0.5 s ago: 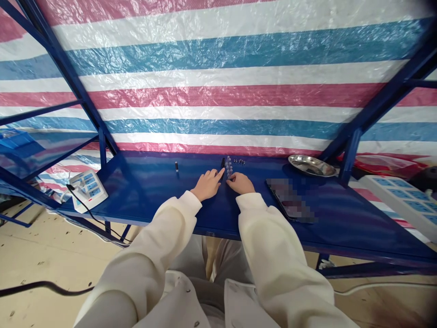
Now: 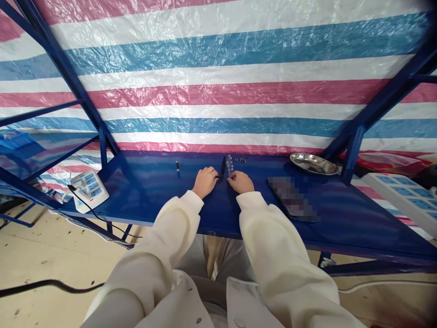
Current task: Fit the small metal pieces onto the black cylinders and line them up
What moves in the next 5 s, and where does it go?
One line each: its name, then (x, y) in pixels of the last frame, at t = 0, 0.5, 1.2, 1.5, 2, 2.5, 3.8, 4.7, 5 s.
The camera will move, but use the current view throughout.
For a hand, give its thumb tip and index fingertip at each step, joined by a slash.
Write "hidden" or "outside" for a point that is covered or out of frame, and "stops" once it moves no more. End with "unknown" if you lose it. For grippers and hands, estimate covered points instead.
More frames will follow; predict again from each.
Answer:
black cylinder: (218, 177) (210, 172) (212, 174) (213, 175) (211, 172) (209, 169) (182, 166) stops
small silvery sleeve: (230, 177) (223, 174) (221, 178) (219, 177) (216, 174) (213, 173) (182, 169) stops
left hand: (217, 178)/(217, 177) (212, 172)/(212, 172) (215, 173)/(219, 169) (216, 175)/(218, 173) (215, 172)/(215, 168) (212, 169)/(212, 168) (182, 163)/(181, 163) (183, 163)/(181, 159) (204, 164)/(210, 155)
right hand: (229, 179)/(229, 178) (223, 179)/(223, 180) (222, 181)/(222, 182) (220, 181)/(221, 182) (216, 178)/(219, 179) (215, 178)/(215, 176) (216, 177)/(213, 173) (236, 168)/(236, 164) (231, 177)/(232, 172)

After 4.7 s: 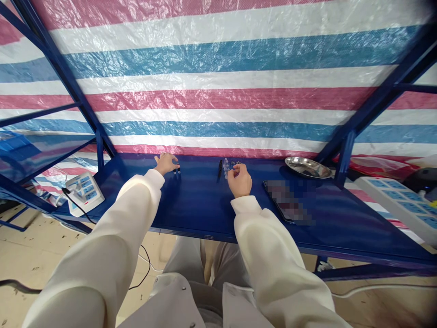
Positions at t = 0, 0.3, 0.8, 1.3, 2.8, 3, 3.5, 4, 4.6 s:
black cylinder: (219, 175) (219, 175) (215, 174) (212, 174) (209, 178) (209, 179) (197, 166) (183, 167) (183, 167)
small silvery sleeve: (226, 175) (226, 175) (226, 175) (227, 175) (215, 180) (214, 180) (200, 168) (184, 171) (184, 170)
left hand: (180, 166)/(178, 162) (201, 167)/(207, 158) (215, 179)/(223, 170) (211, 174)/(213, 174) (210, 179)/(212, 177) (209, 179)/(211, 178) (195, 164)/(197, 165) (182, 164)/(182, 165) (182, 164)/(182, 164)
right hand: (232, 171)/(232, 168) (228, 180)/(229, 176) (226, 179)/(228, 176) (225, 178)/(227, 177) (216, 182)/(217, 183) (216, 183)/(216, 184) (214, 179)/(213, 181) stops

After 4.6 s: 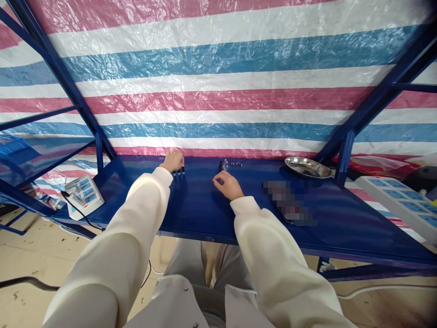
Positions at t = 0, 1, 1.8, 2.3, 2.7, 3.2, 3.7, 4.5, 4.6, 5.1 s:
black cylinder: (220, 171) (220, 171) (209, 173) (201, 175) (201, 174) (200, 173) (201, 171) (205, 175) stops
small silvery sleeve: (226, 169) (226, 169) (226, 169) (226, 169) (216, 168) (215, 170) (214, 170) (212, 175) stops
left hand: (181, 165)/(182, 166) (213, 175)/(219, 166) (212, 173)/(211, 173) (204, 175)/(203, 176) (202, 173)/(200, 175) (201, 172)/(200, 174) (202, 172)/(201, 173) (209, 176)/(207, 175) stops
right hand: (215, 180)/(214, 183) (225, 181)/(225, 176) (220, 181)/(222, 174) (220, 180)/(221, 176) (220, 175)/(216, 174) (222, 171)/(222, 171) (220, 171)/(221, 171) (217, 173)/(218, 173) stops

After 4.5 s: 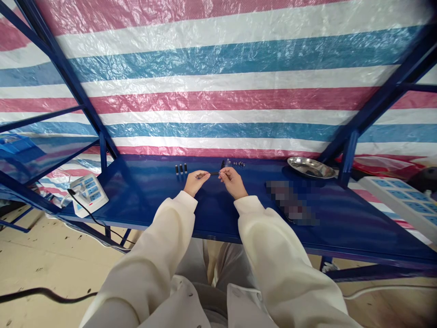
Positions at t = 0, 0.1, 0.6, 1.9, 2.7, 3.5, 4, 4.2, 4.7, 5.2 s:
black cylinder: (208, 174) (208, 174) (209, 174) (195, 166) (190, 167) stops
black cylinder: (223, 165) (223, 165) (223, 165) (223, 165) (223, 165) hidden hidden hidden (209, 173) (208, 173)
small silvery sleeve: (215, 174) (215, 174) (215, 174) (195, 170) (190, 171) stops
left hand: (212, 175)/(210, 174) (212, 175)/(210, 175) (211, 176)/(209, 175) (192, 163)/(193, 164) (188, 163)/(189, 164) (217, 173)/(226, 162) (220, 170)/(222, 167) (217, 169)/(219, 169) (211, 175)/(210, 175) (210, 174)/(208, 174)
right hand: (219, 173)/(221, 172) (219, 173)/(220, 173) (219, 173)/(220, 173) (218, 176)/(217, 168) (219, 176)/(216, 168) (225, 180)/(224, 172) (223, 179)/(225, 171) (222, 177)/(224, 170) (220, 174)/(224, 169) (221, 178)/(220, 172)

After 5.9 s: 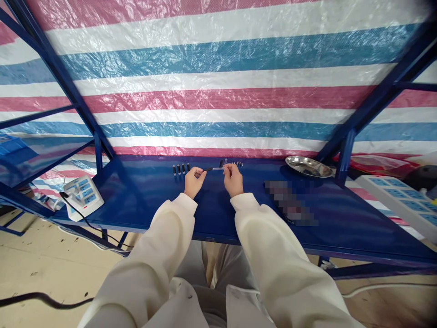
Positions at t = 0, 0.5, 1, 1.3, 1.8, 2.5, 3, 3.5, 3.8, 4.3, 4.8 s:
black cylinder: (203, 171) (204, 171) (207, 173) (208, 174) (209, 176) (196, 167) stops
small silvery sleeve: (218, 169) (218, 170) (216, 171) (215, 173) (215, 176) (197, 171) stops
left hand: (205, 172)/(203, 173) (204, 172)/(204, 171) (210, 174)/(209, 173) (210, 174)/(209, 173) (213, 176)/(212, 175) (193, 163)/(196, 165) (192, 164)/(194, 164) (193, 165)/(194, 164) (207, 162)/(209, 159) (219, 172)/(225, 160) (220, 164)/(222, 163)
right hand: (226, 167)/(223, 168) (225, 166)/(223, 168) (222, 168)/(220, 169) (222, 170)/(218, 169) (222, 171)/(218, 170) (220, 170)/(216, 169) (219, 171)/(215, 170) (220, 171)/(216, 172) (223, 175)/(220, 173) stops

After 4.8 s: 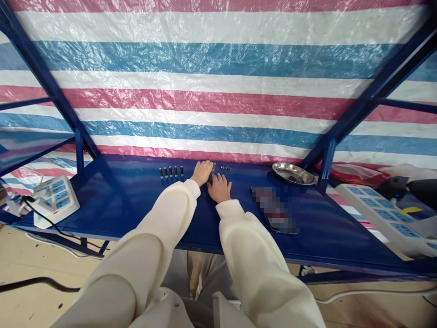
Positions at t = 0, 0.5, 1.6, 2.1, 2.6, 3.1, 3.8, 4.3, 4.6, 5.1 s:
black cylinder: (204, 169) (200, 170) (194, 176) (193, 175) (195, 177) (197, 177) (196, 179) (193, 174) (190, 172) (190, 172)
small silvery sleeve: (214, 167) (214, 167) (216, 167) (206, 174) (204, 175) (201, 177) (197, 183) (191, 177) stops
left hand: (209, 168)/(212, 167) (198, 169)/(201, 168) (196, 177)/(197, 175) (194, 176)/(194, 174) (197, 176)/(197, 175) (199, 177)/(197, 176) (197, 176)/(196, 176) (175, 166)/(178, 169) stops
right hand: (209, 182)/(213, 174) (207, 181)/(211, 173) (216, 169)/(215, 165) (214, 166)/(212, 171) (212, 166)/(210, 172) (204, 172)/(200, 178) (196, 183)/(194, 184) (192, 178)/(192, 180) (189, 176)/(191, 180) (189, 177)/(189, 177)

